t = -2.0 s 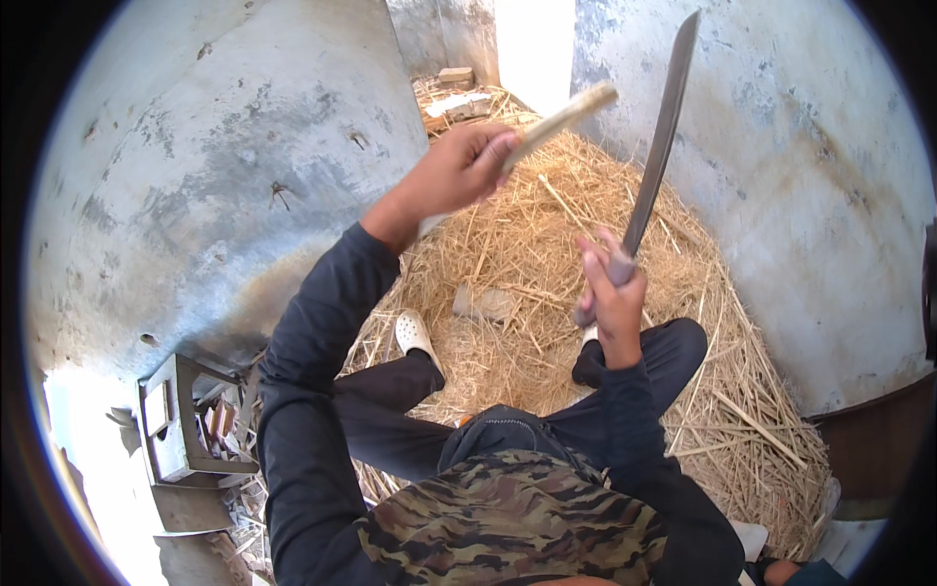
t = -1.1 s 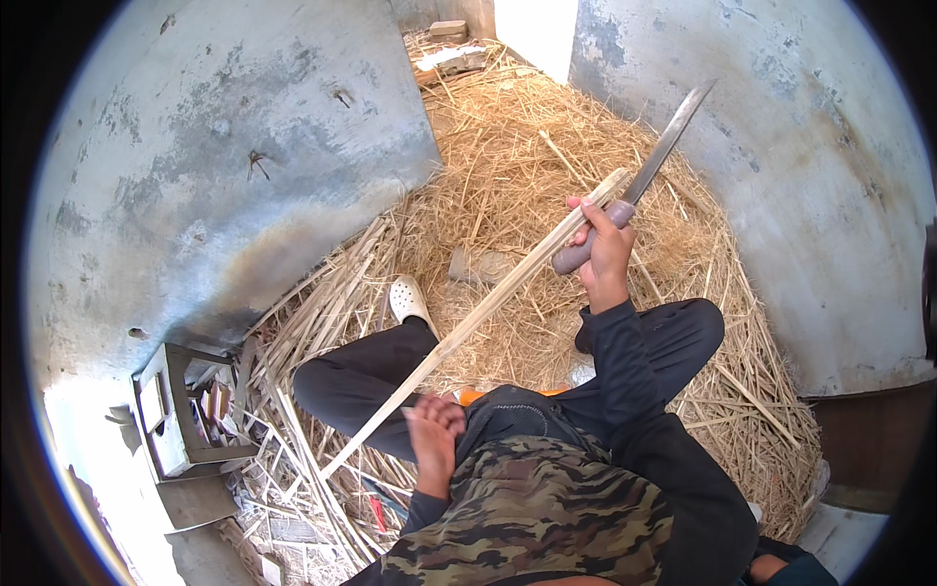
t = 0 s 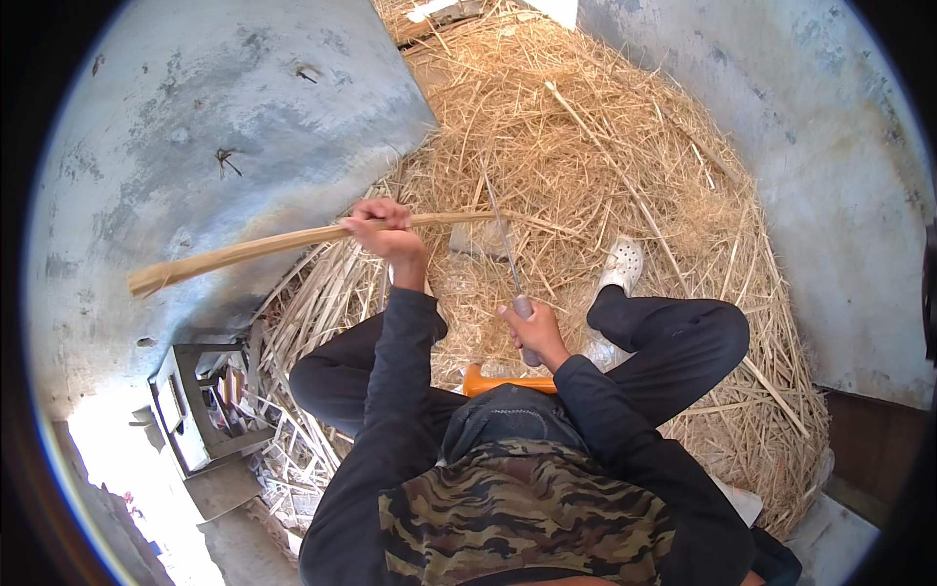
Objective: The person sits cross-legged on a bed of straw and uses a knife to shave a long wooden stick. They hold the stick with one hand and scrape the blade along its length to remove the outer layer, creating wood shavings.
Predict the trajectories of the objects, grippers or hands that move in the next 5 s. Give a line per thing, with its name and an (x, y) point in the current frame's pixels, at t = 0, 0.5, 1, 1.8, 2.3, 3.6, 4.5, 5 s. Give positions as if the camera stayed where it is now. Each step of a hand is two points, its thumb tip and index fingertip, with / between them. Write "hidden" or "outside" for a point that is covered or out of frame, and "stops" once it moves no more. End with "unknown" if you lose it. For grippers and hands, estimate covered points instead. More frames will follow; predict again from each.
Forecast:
long wooden stick: (351, 229) (334, 226) (324, 213) (331, 196) (339, 181) (341, 147) (341, 141) (346, 141)
machete with gray handle: (509, 261) (497, 258) (427, 218) (452, 231) (470, 239) (485, 252) (504, 269) (497, 236)
left hand: (340, 231)/(381, 219) (332, 225)/(377, 222) (324, 213)/(370, 212) (348, 198)/(390, 204) (355, 183)/(395, 192) (347, 148)/(384, 164) (338, 135)/(373, 155) (350, 137)/(382, 157)
right hand: (501, 308)/(514, 320) (486, 306)/(496, 314) (440, 290)/(446, 287) (457, 292)/(462, 288) (468, 285)/(471, 281) (495, 301)/(497, 302) (504, 310)/(506, 311) (503, 302)/(508, 302)

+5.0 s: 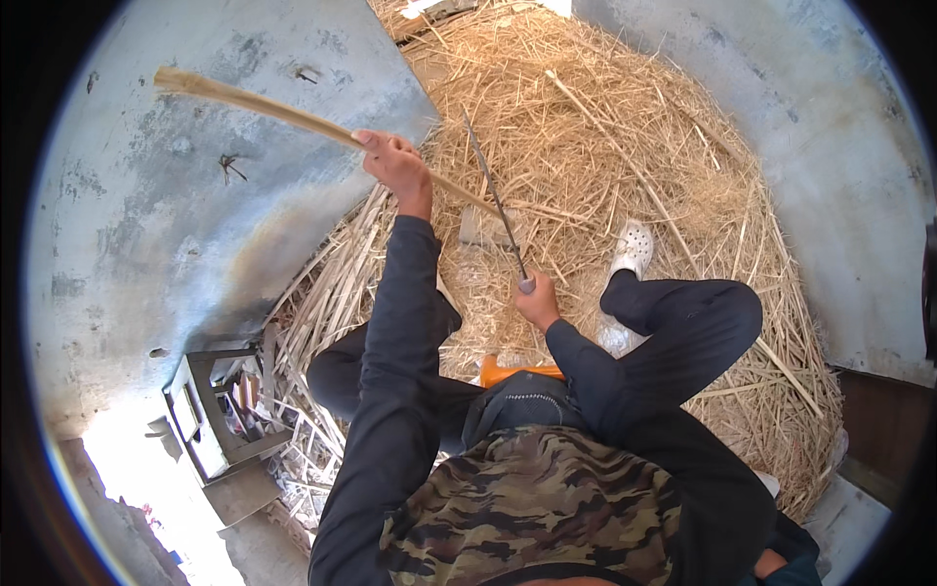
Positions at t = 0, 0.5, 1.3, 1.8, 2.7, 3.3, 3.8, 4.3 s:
long wooden stick: (351, 139) (375, 122) (349, 182) (337, 183) (344, 152) (335, 173) (332, 168) (340, 172)
machete with gray handle: (507, 227) (498, 233) (445, 205) (444, 216) (503, 265) (507, 254) (480, 246) (528, 284)
left hand: (355, 135)/(389, 154) (383, 121)/(413, 143) (347, 185)/(391, 190) (326, 183)/(370, 190) (338, 150)/(378, 159) (313, 172)/(359, 179) (315, 169)/(359, 176) (321, 169)/(362, 180)
right hand: (516, 292)/(521, 292) (508, 298)/(511, 299) (476, 274)/(480, 274) (475, 287)/(478, 288) (497, 300)/(498, 296) (505, 298)/(507, 298) (503, 299)/(504, 297) (523, 310)/(524, 308)

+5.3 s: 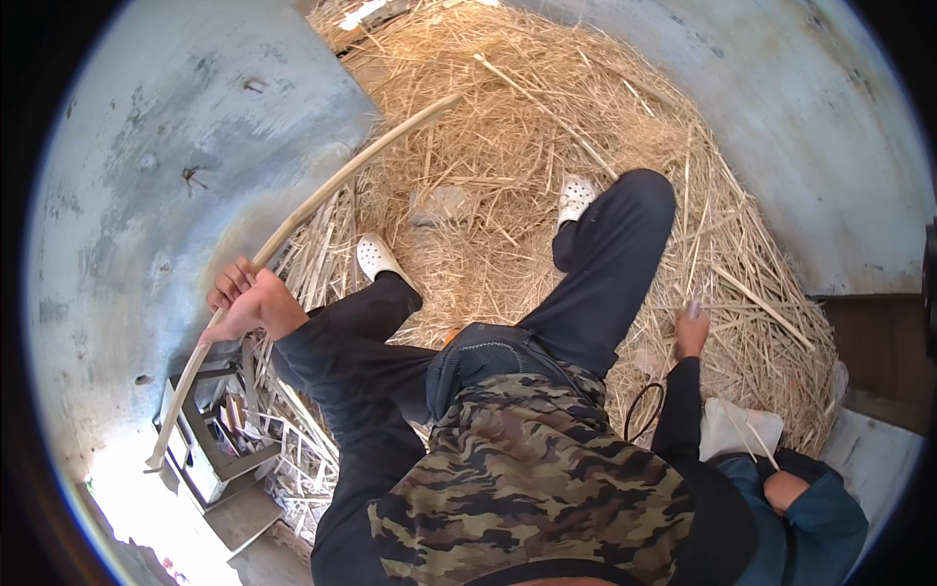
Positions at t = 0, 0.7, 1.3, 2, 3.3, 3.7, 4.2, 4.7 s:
long wooden stick: (271, 246) (314, 225) (313, 239) (303, 203) (389, 162) (397, 172) (402, 187) (395, 205)
machete with gray handle: (701, 290) (654, 327) (654, 327) (654, 327) (654, 327) (654, 327) (654, 327) hidden
green utility knife: (578, 324) (578, 324) (609, 314) (464, 68) (438, 82) (431, 98) stops
left hand: (198, 350)/(225, 302) (222, 314)/(258, 274) (234, 316)/(266, 291) (244, 294)/(267, 273) (401, 129)/(414, 132) (412, 139)/(422, 133) (416, 169)/(428, 157) (408, 215)/(417, 196)
right hand: (680, 308)/(684, 313) (598, 340)/(608, 329) (610, 320)/(614, 314) (453, 59)/(453, 55) (424, 97)/(470, 97) (417, 121)/(462, 107) (422, 123)/(471, 119) (418, 130)/(465, 111)

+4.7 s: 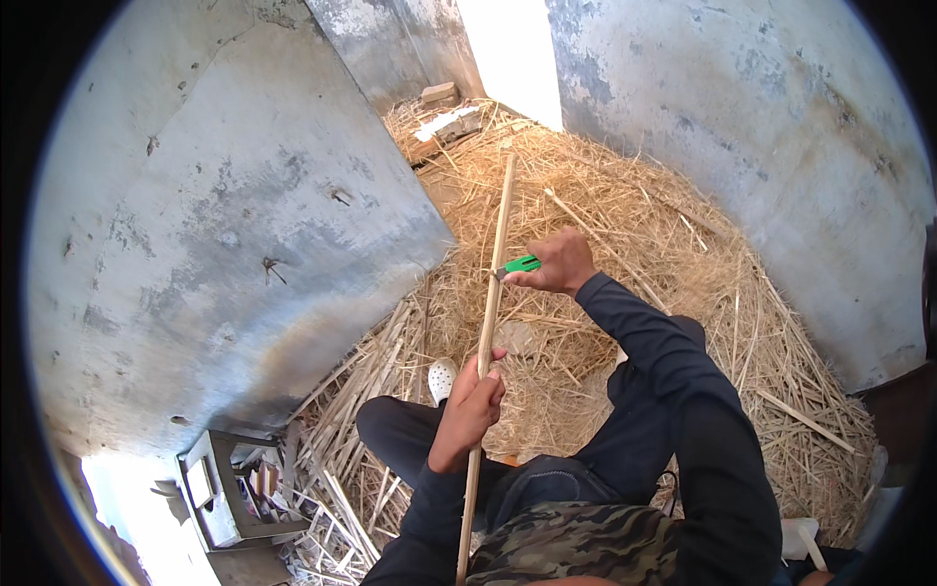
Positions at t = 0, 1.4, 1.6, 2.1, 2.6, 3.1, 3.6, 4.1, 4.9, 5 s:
long wooden stick: (485, 359) (489, 354) (487, 352) (486, 358) (477, 365) (475, 362) (494, 377) (545, 406) (482, 351) (481, 346)
green utility knife: (523, 265) (517, 306) (512, 323) (514, 310) (505, 332) (501, 336) (533, 243) (525, 269) (510, 319) (512, 294)
left hand: (496, 372)/(504, 352) (495, 358)/(506, 340) (496, 358)/(504, 339) (508, 369)/(501, 342) (487, 387)/(488, 360) (485, 377)/(489, 354) (503, 399)/(506, 374) (526, 481)/(546, 458) (482, 351)/(499, 338) (485, 352)/(500, 340)
right hand: (506, 287)/(547, 268) (502, 328)/(540, 309) (499, 337)/(538, 315) (501, 338)/(534, 300) (492, 357)/(528, 328) (486, 366)/(525, 331) (507, 263)/(549, 263) (590, 174)/(616, 202) (494, 343)/(534, 318) (493, 319)/(535, 295)

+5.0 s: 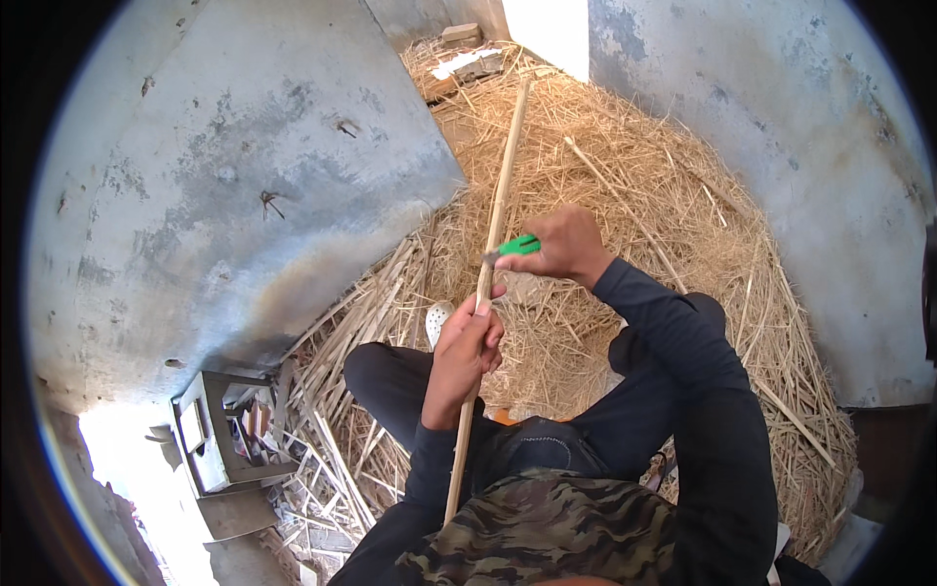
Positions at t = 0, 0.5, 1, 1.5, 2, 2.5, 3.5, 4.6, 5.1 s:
long wooden stick: (483, 300) (504, 327) (521, 353) (474, 295) (486, 301) (486, 305) (494, 322) (479, 312) (484, 312)
green utility knife: (521, 246) (564, 173) (615, 143) (566, 203) (523, 284) (529, 250) (603, 175) (514, 271) (521, 266)
left hand: (487, 308)/(504, 295) (505, 358)/(519, 336) (516, 420)/(531, 397) (458, 327)/(491, 321) (476, 305)/(502, 310) (471, 317)/(500, 323) (472, 357)/(501, 376) (471, 311)/(474, 330) (474, 312)/(480, 338)
right hand: (499, 271)/(546, 250) (540, 187)/(579, 190) (606, 133)/(633, 159) (547, 210)/(590, 220) (502, 308)/(547, 286) (508, 280)/(553, 255) (580, 171)/(615, 203) (496, 296)/(541, 274) (505, 292)/(548, 259)

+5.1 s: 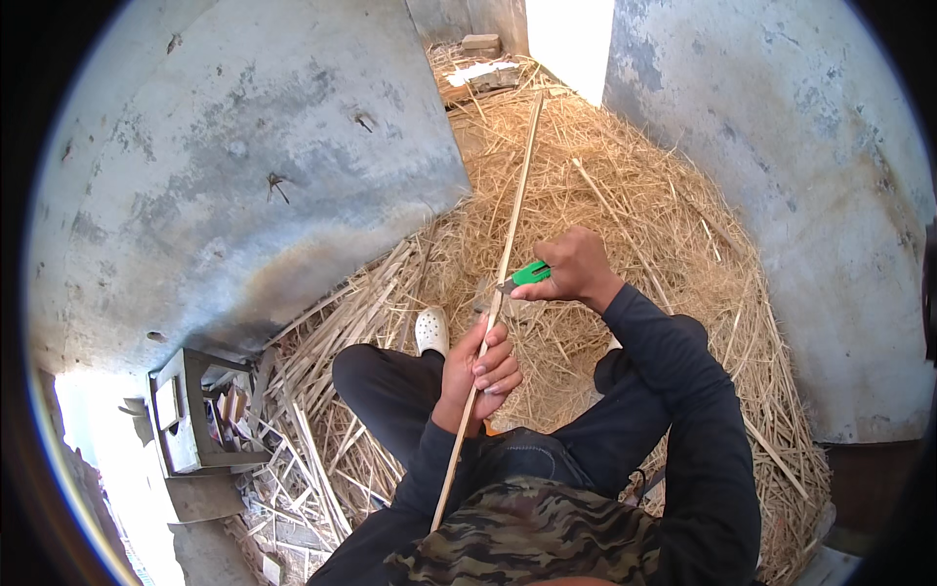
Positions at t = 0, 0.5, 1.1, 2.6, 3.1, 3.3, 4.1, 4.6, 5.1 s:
long wooden stick: (492, 315) (509, 341) (486, 341) (531, 364) (483, 349) (481, 321) (487, 329) (524, 365) (476, 332)
green utility knife: (530, 274) (577, 194) (595, 185) (633, 173) (614, 184) (530, 281) (520, 304) (623, 173) (533, 282)
left hand: (481, 315)/(486, 340) (486, 374)/(491, 405) (474, 351)/(486, 377) (514, 395)/(518, 420) (478, 360)/(487, 380) (476, 321)/(487, 344) (479, 335)/(488, 356) (509, 393)/(514, 415) (474, 332)/(484, 354)
right hand: (512, 297)/(557, 270) (557, 202)/(593, 211) (597, 179)/(622, 213) (615, 164)/(641, 188) (594, 179)/(622, 206) (512, 305)/(555, 284) (504, 324)/(540, 304) (607, 164)/(632, 197) (515, 301)/(555, 281)

